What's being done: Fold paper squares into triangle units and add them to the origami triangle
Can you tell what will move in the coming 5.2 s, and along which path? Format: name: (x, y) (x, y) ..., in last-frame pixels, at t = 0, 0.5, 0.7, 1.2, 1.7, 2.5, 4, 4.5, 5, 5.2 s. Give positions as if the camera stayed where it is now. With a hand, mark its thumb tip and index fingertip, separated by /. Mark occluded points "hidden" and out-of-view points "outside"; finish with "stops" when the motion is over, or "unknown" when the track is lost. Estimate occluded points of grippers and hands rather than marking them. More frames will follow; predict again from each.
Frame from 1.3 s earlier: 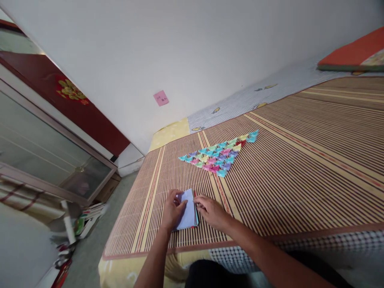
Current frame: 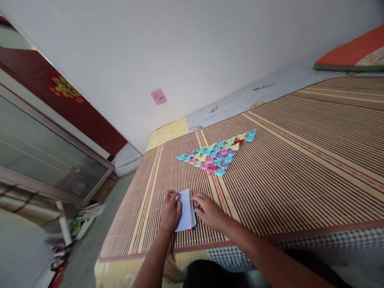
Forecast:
lavender paper square: (184, 212) (184, 212) (183, 212) (202, 197) (208, 181) (202, 185) (189, 175) (207, 181) (206, 186) (207, 184)
left hand: (178, 199)/(181, 196) (179, 198)/(181, 195) (179, 195)/(181, 197) (189, 179)/(191, 178) (194, 183)/(193, 189) (189, 183)/(191, 182) (190, 181)/(189, 186) (205, 185)/(206, 187) (195, 181)/(197, 181) (199, 182)/(201, 184)
right hand: (197, 209)/(188, 202) (198, 209)/(188, 203) (197, 208)/(189, 203) (207, 182)/(208, 189) (223, 170)/(226, 175) (220, 175)/(220, 176) (218, 174)/(220, 181) (214, 181)/(213, 171) (214, 184)/(212, 181) (214, 182)/(213, 182)

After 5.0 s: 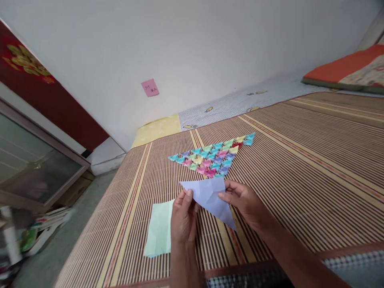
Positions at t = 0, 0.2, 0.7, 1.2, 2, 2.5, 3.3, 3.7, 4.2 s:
lavender paper square: (210, 197) (211, 195) (221, 196) (200, 187) (204, 191) stops
left hand: (194, 189)/(196, 189) (200, 191)/(201, 192) (214, 197)/(213, 189) (211, 193)/(206, 187) (213, 190)/(207, 191) (214, 190)/(209, 193) (211, 190)/(208, 192) (214, 192)/(208, 187) (217, 192)/(208, 183)
right hand: (217, 193)/(213, 189) (218, 192)/(215, 190) (221, 196)/(225, 195) (221, 186)/(213, 186) (219, 187)/(223, 186) (222, 185)/(225, 189) (221, 187)/(223, 190) (220, 187)/(225, 191) (220, 187)/(224, 177)

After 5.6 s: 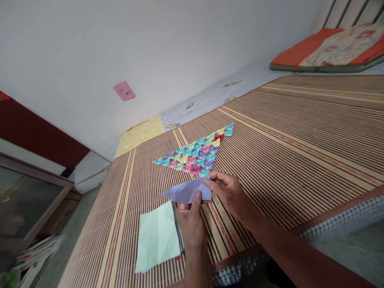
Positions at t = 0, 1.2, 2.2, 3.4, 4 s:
lavender paper square: (190, 191) (186, 193) (198, 188) (198, 190) (201, 191)
left hand: (200, 189)/(200, 187) (196, 191)/(194, 189) (196, 197)/(197, 190) (198, 191)/(198, 186) (204, 190)/(201, 185)
right hand: (204, 182)/(208, 187) (200, 194)/(203, 191) (203, 192)/(203, 197) (204, 191)/(210, 196) (205, 187)/(213, 195)

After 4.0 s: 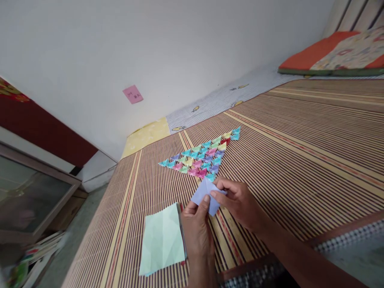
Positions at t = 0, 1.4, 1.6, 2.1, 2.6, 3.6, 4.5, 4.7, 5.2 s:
lavender paper square: (208, 195) (211, 197) (211, 198) (213, 199) (199, 197) (214, 195) (206, 197) stops
left hand: (211, 194)/(207, 189) (216, 197)/(212, 191) (217, 198)/(212, 191) (221, 200)/(216, 192) (202, 193)/(198, 192) (222, 200)/(220, 198) (213, 197)/(211, 191) stops
right hand: (211, 191)/(220, 200) (213, 186)/(214, 195) (214, 185)/(215, 195) (215, 184)/(217, 196) (212, 184)/(216, 196) (212, 190)/(219, 199) (216, 190)/(209, 183) (214, 194)/(210, 191) (215, 193)/(210, 183)

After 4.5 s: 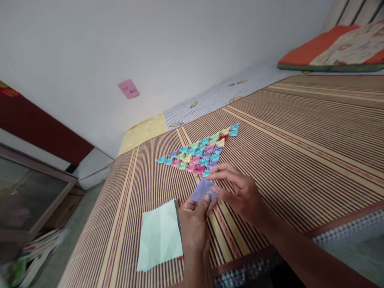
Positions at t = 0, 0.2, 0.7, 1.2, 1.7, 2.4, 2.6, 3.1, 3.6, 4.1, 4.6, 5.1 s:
lavender paper square: (204, 193) (202, 192) (203, 192) (203, 192) (201, 191) (202, 191) (201, 191) (202, 191) (200, 191) (199, 192) (196, 192) (196, 192)
left hand: (211, 193)/(208, 188) (210, 193)/(207, 186) (210, 192)/(209, 188) (211, 193)/(208, 187) (210, 194)/(203, 184) (210, 195)/(204, 187) (211, 196)/(202, 186) (208, 195)/(203, 190) (208, 195)/(201, 189) (208, 195)/(203, 190) (206, 193)/(199, 186) (205, 195)/(199, 185)
right hand: (213, 186)/(207, 179) (212, 190)/(207, 188) (213, 189)/(207, 179) (211, 191)/(206, 182) (210, 194)/(204, 188) (210, 195)/(206, 183) (212, 194)/(207, 181) (211, 195)/(205, 185) (212, 195)/(207, 181) (212, 194)/(202, 185) (212, 195)/(197, 187) (211, 194)/(204, 193)

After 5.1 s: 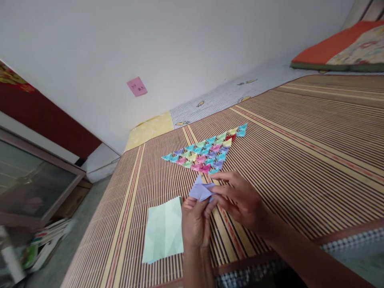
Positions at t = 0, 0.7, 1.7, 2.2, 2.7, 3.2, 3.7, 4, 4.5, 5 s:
left hand: (212, 194)/(205, 183) (214, 193)/(206, 181) (212, 189)/(209, 185) (201, 187)/(198, 185) (209, 189)/(206, 189) (218, 193)/(207, 184) (207, 187)/(206, 187) (211, 189)/(205, 189) (201, 185)/(202, 186) (206, 188)/(202, 189)
right hand: (217, 193)/(210, 191) (215, 196)/(206, 196) (216, 185)/(222, 188) (213, 193)/(215, 199) (214, 196)/(212, 196) (212, 191)/(214, 194) (213, 193)/(217, 196) (213, 193)/(217, 196) (213, 194)/(215, 189) (214, 193)/(214, 187)

